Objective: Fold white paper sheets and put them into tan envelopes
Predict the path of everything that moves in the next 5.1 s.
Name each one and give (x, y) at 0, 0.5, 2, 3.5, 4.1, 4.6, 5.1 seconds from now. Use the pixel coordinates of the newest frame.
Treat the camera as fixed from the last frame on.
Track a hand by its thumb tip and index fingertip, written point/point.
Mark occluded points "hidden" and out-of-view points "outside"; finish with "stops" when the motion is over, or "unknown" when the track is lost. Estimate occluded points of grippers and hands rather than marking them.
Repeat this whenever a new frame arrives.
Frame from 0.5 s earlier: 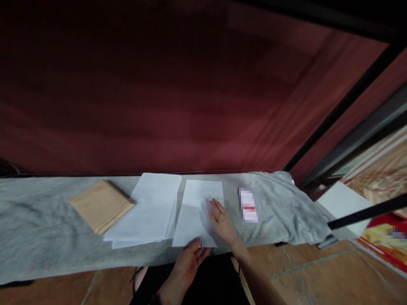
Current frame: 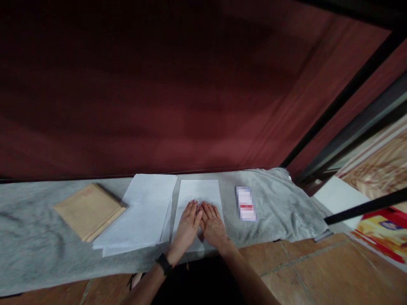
creased white paper sheet: (199, 212) (198, 213) (199, 210) (198, 221) (201, 216) stops
left hand: (200, 215)/(200, 207) (194, 210)/(187, 199) (197, 222)/(198, 207) (183, 258)/(187, 244) (178, 228)/(178, 219) (179, 225)/(176, 210) (197, 224)/(200, 209)
right hand: (200, 221)/(200, 208) (208, 216)/(213, 204) (204, 218)/(209, 204) (231, 240)/(219, 230) (225, 222)/(224, 213) (225, 223)/(226, 209) (200, 220)/(199, 208)

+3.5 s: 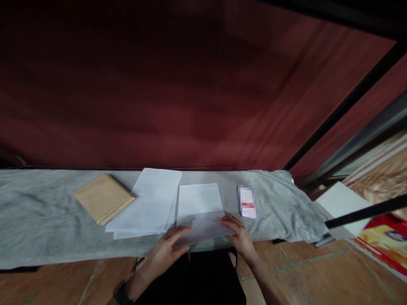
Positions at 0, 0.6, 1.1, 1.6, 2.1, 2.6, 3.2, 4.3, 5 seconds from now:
left hand: (185, 245)/(189, 234) (182, 219)/(182, 211) (182, 217)/(180, 203) (199, 217)/(203, 204) (192, 213)/(187, 201) (202, 214)/(204, 201) (186, 207)/(182, 198) (188, 209)/(185, 193) (198, 210)/(199, 198)
right hand: (231, 234)/(220, 224) (226, 216)/(225, 209) (226, 218)/(227, 205) (202, 213)/(202, 202) (210, 215)/(215, 202) (210, 219)/(212, 207) (214, 223)/(219, 209) (226, 223)/(230, 211) (204, 209)/(206, 198)

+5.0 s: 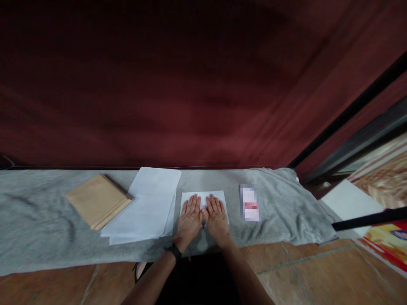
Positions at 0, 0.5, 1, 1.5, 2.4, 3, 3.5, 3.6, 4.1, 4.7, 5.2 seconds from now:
creased white paper sheet: (203, 208) (204, 209) (203, 209) (203, 209) (204, 209) (205, 207) (205, 209) (205, 208) (205, 205) (205, 220) (207, 214)
left hand: (198, 213)/(200, 199) (199, 211)/(196, 198) (201, 219)/(204, 207) (196, 218)/(192, 204) (195, 212)/(191, 199) (193, 212)/(191, 200) (190, 213)/(192, 202) (189, 213)/(191, 201) (177, 208)/(182, 204) (184, 227)/(186, 217) (186, 224)/(193, 212)
right hand: (205, 211)/(207, 199) (215, 213)/(221, 201) (209, 212)/(212, 199) (213, 209)/(216, 197) (216, 209)/(218, 197) (225, 211)/(222, 210) (220, 212)/(220, 213) (222, 211)/(220, 211) (219, 226)/(210, 221) (226, 243)/(214, 227) (225, 231)/(217, 220)

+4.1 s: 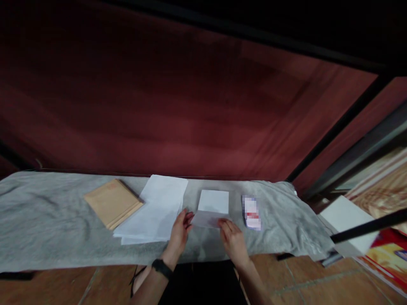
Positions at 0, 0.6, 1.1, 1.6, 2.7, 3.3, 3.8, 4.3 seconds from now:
creased white paper sheet: (211, 210) (210, 225) (212, 219) (213, 216) stops
left hand: (185, 212)/(189, 210) (191, 231)/(192, 222) (192, 228)/(199, 217) (198, 224)/(200, 226) (205, 218)/(207, 211) (205, 219)/(201, 206) (188, 206)/(188, 197) (177, 205)/(182, 194)
right hand: (224, 229)/(216, 224) (230, 249)/(219, 232) (229, 236)/(221, 225) (227, 228)/(224, 229) (224, 221)/(224, 212) (213, 219)/(217, 208) stops

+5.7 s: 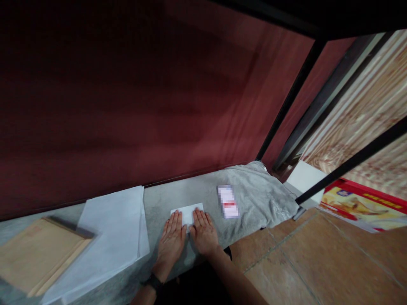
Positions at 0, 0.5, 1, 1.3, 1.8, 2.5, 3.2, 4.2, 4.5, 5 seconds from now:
left hand: (183, 229)/(181, 215) (180, 231)/(177, 216) (185, 233)/(181, 218) (185, 232)/(182, 217) (189, 227)/(191, 211) (193, 228)/(190, 214) (181, 236)/(177, 221) (174, 238)/(182, 233) (168, 222)/(170, 224) (168, 237)/(170, 219)
right hand: (191, 227)/(194, 213) (201, 225)/(203, 211) (202, 226)/(204, 211) (202, 225)/(204, 211) (196, 223)/(197, 209) (197, 226)/(198, 211) (203, 228)/(205, 211) (200, 231)/(198, 220) (202, 215)/(202, 219) (198, 214)/(196, 211)

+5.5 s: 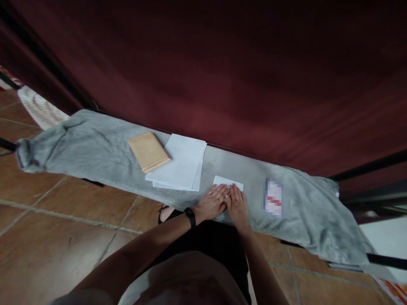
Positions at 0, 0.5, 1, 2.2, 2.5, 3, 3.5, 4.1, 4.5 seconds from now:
creased white paper sheet: (227, 189) (227, 190) (226, 189) (228, 188) (228, 189) (227, 189) (230, 175) (229, 189) (229, 190)
left hand: (226, 205)/(229, 192) (225, 213)/(225, 193) (229, 204)/(231, 192) (223, 196)/(226, 185) (224, 199)/(228, 188) (224, 200)/(228, 189) (222, 204)/(232, 197) (231, 203)/(235, 193) (231, 204)/(234, 191)
right hand: (227, 199)/(228, 188) (232, 203)/(240, 191) (234, 203)/(241, 190) (231, 199)/(236, 187) (232, 202)/(239, 189) (238, 190)/(237, 181) (243, 183)/(239, 180) (237, 205)/(232, 201) (233, 199)/(230, 190)

